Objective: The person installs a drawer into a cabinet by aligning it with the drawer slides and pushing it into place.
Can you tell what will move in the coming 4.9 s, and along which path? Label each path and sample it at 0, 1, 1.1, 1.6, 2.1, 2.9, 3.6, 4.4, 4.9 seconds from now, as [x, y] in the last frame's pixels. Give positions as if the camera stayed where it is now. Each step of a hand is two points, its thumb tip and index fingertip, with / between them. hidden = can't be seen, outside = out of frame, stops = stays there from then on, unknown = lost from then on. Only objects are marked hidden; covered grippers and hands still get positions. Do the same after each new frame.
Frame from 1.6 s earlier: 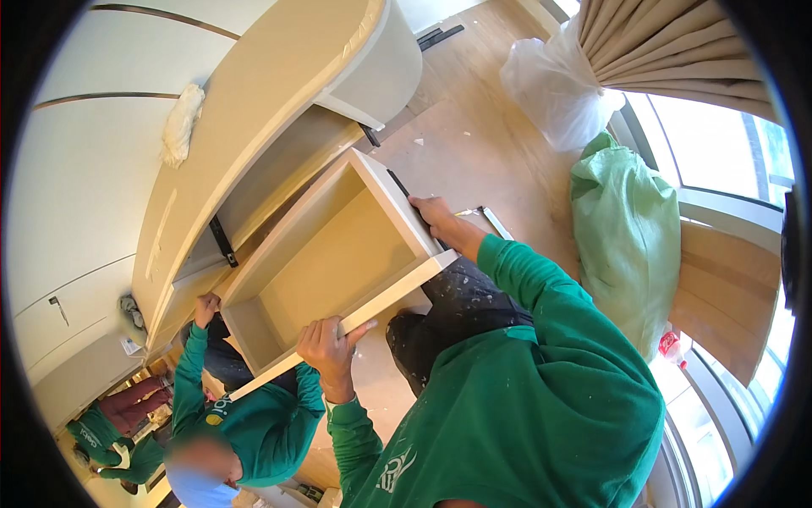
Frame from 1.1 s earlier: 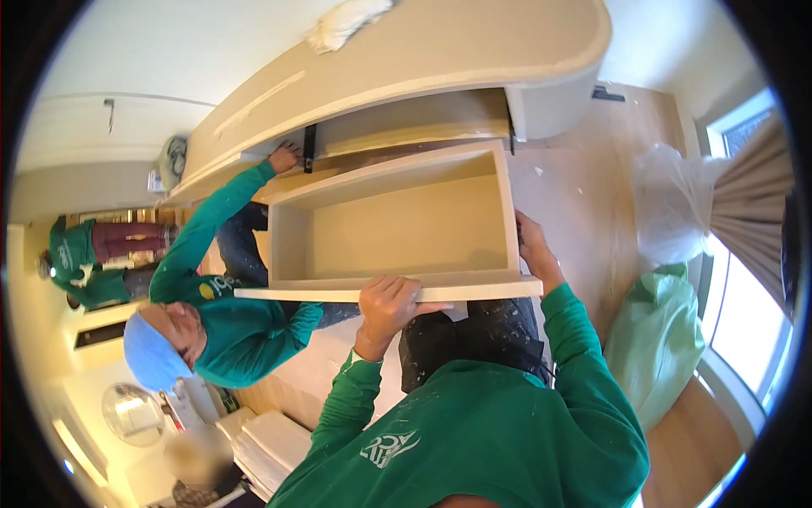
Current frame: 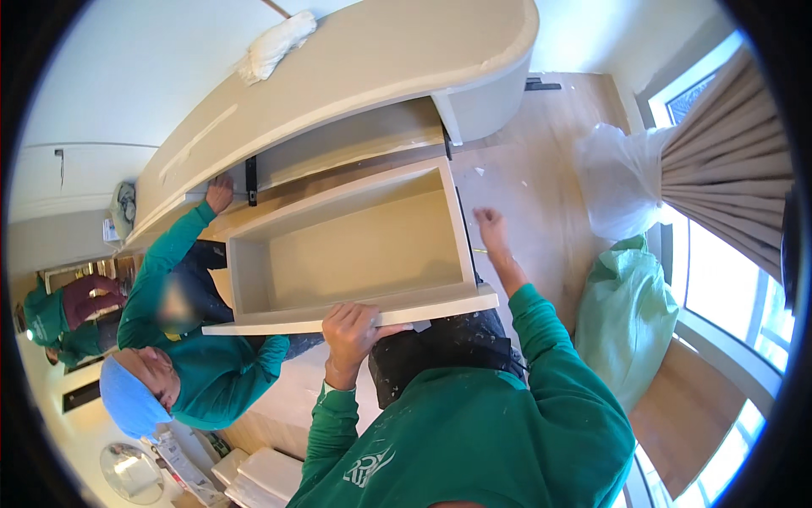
beige wooden drawer: [349, 254] [331, 268] [334, 267] [358, 250] [382, 240] [367, 233] [365, 231] [370, 222] [365, 219]
left hand: [403, 325]/[373, 316] [415, 334]/[385, 325] [414, 338]/[385, 330] [408, 325]/[381, 312] [384, 314]/[357, 293] [380, 322]/[352, 300] [376, 321]/[348, 299] [378, 310]/[350, 288] [376, 307]/[347, 286]
right hand: [474, 212]/[478, 209] [463, 159]/[459, 155] [461, 159]/[455, 156] [490, 215]/[490, 215] [465, 243]/[458, 243] [451, 219]/[450, 223] [448, 213]/[446, 220] [452, 198]/[451, 203] [452, 199]/[450, 204]

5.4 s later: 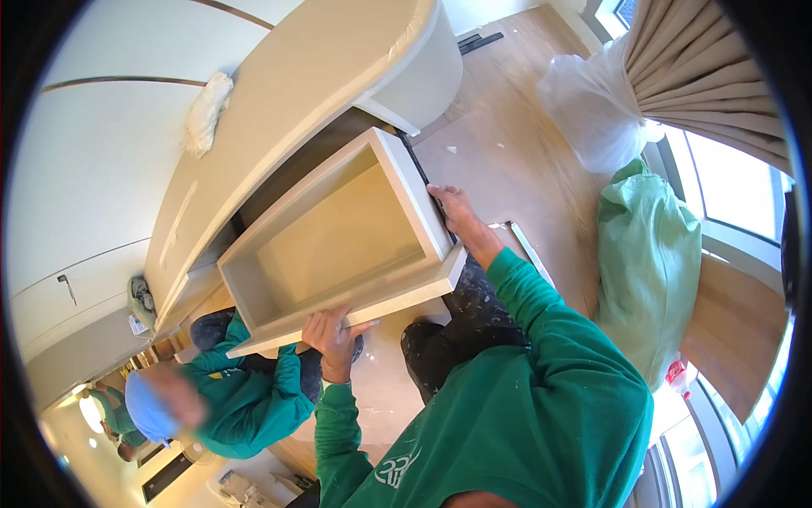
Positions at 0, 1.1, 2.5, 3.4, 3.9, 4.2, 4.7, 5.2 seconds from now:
beige wooden drawer: [337, 241] [337, 245] [347, 240] [349, 284] [350, 282] [338, 277] [355, 254] [350, 243]
left hand: [375, 322]/[344, 308] [380, 329]/[350, 318] [385, 316]/[351, 307] [412, 328]/[384, 324] [416, 330]/[388, 327] [411, 329]/[382, 325] [398, 335]/[366, 324] [395, 325]/[363, 313]
right hand: [428, 186]/[427, 191] [430, 193]/[429, 198] [430, 178]/[431, 184] [459, 202]/[458, 205] [461, 200]/[458, 203] [457, 202]/[451, 202] [438, 197]/[437, 203] [430, 182]/[432, 187]

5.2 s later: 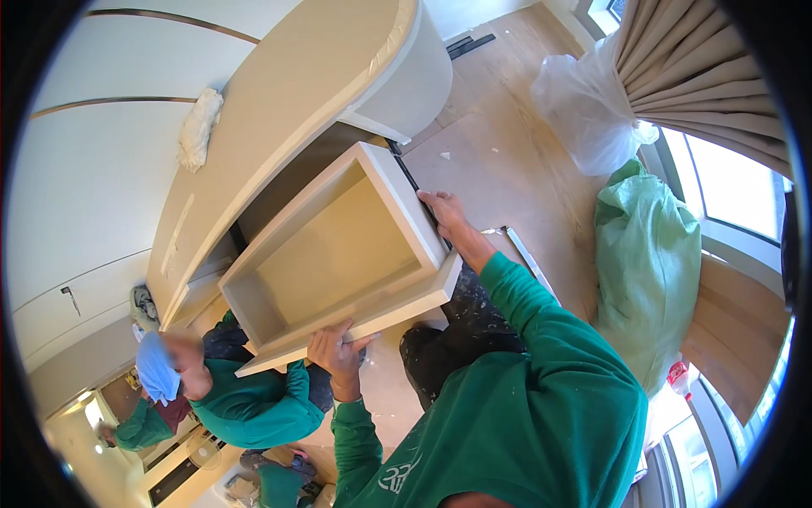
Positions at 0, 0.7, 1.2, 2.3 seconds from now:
beige wooden drawer: [337, 254] [336, 249] [330, 246] [319, 249]
left hand: [378, 335]/[348, 324] [372, 329]/[341, 319] [369, 321]/[337, 312] [360, 331]/[333, 319]

